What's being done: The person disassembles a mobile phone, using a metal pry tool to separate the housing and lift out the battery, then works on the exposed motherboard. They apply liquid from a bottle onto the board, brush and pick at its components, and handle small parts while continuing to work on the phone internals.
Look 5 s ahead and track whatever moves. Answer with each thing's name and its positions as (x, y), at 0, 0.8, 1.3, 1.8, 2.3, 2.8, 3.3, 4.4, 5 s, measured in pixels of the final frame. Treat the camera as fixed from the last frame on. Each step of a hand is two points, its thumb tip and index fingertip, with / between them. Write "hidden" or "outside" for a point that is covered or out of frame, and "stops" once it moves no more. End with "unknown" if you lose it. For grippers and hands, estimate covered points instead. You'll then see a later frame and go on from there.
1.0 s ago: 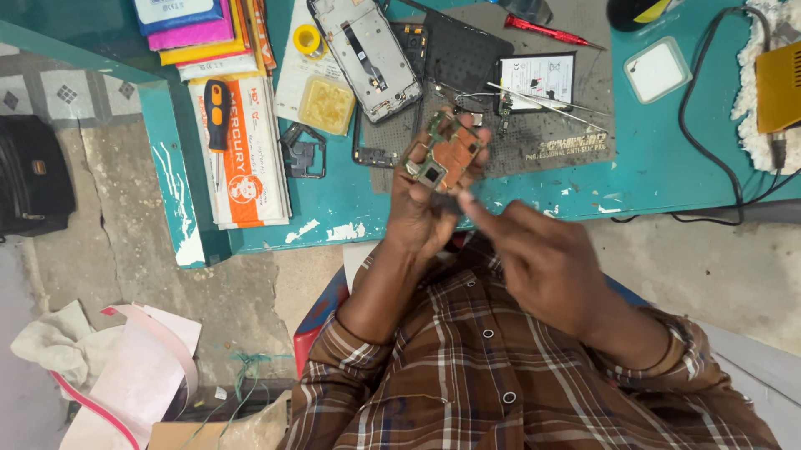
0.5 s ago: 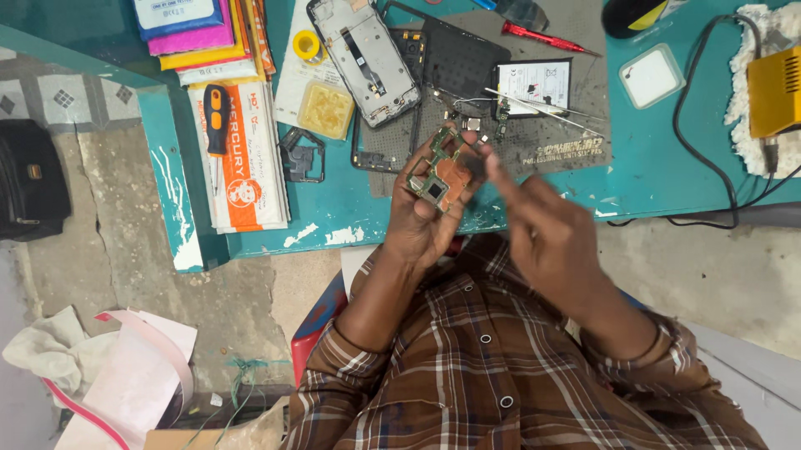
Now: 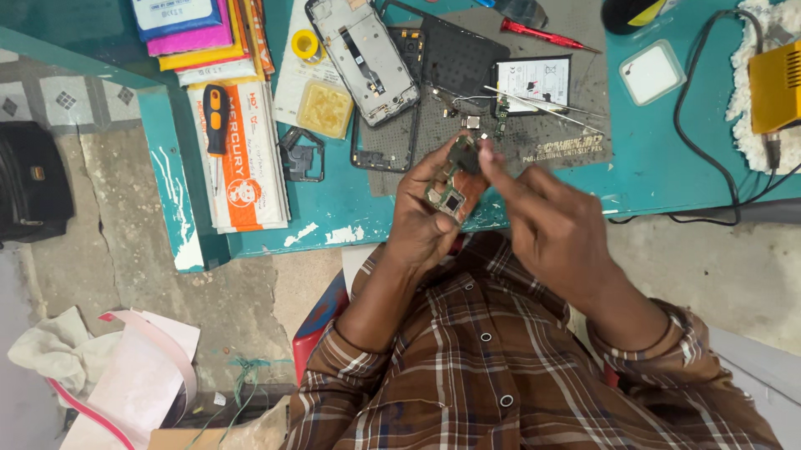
phone motherboard with copper shield: (459, 180) (446, 164) (454, 173) (459, 163) (457, 163) (426, 150) (429, 154) (456, 184) (459, 191)
black and green brush: (501, 179) (521, 176) (508, 179) (471, 198) (463, 200) (466, 203) (450, 213) (482, 205) (518, 195)
left hand: (445, 225)/(465, 142) (435, 210)/(448, 127) (440, 212)/(460, 131) (441, 207)/(467, 127) (434, 209)/(464, 127) (405, 188)/(432, 113) (404, 195)/(435, 111) (434, 234)/(459, 132) (445, 239)/(467, 136)
right hand: (522, 187)/(493, 147) (526, 195)/(496, 145) (520, 197)/(489, 145) (503, 208)/(475, 160) (491, 218)/(457, 171) (500, 224)/(467, 177) (493, 231)/(463, 190) (504, 217)/(479, 183) (507, 209)/(475, 166)

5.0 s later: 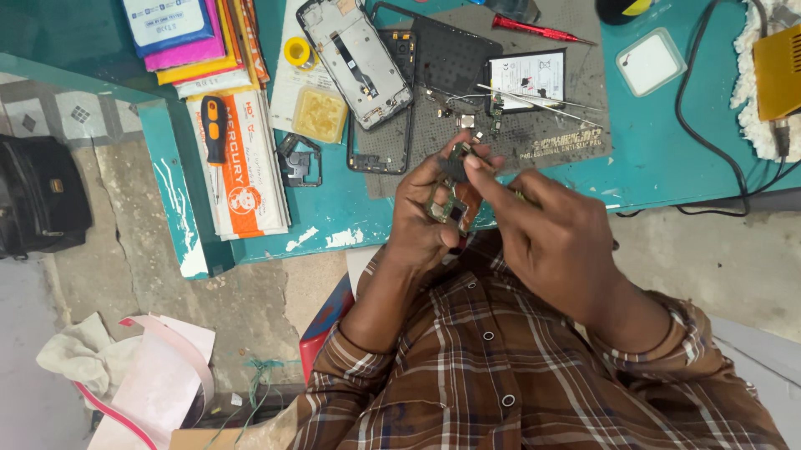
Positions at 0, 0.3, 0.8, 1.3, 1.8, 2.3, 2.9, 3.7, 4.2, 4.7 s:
phone motherboard with copper shield: (457, 191) (456, 194) (460, 177) (464, 193) (466, 185) (458, 180) (463, 193) (463, 187) (430, 170) (438, 175)
black and green brush: (516, 194) (517, 197) (603, 154) (575, 149) (578, 146) (554, 171) (567, 152) (584, 144) (594, 163) (554, 172)
left hand: (444, 240)/(464, 135) (445, 245)/(470, 140) (458, 178)/(470, 141) (476, 195)/(487, 166) (477, 193)/(482, 157) (472, 187)/(477, 155) (475, 205)/(482, 170) (469, 197)/(476, 168) (440, 183)/(443, 145) (446, 185)/(450, 145)
right hand: (506, 207)/(471, 166) (506, 209)/(470, 171) (544, 156)/(551, 147) (491, 188)/(513, 172) (497, 167)/(521, 156) (482, 181)/(503, 171) (485, 195)/(503, 180) (512, 153)/(533, 152) (514, 168)/(538, 161) (488, 182)/(508, 178)

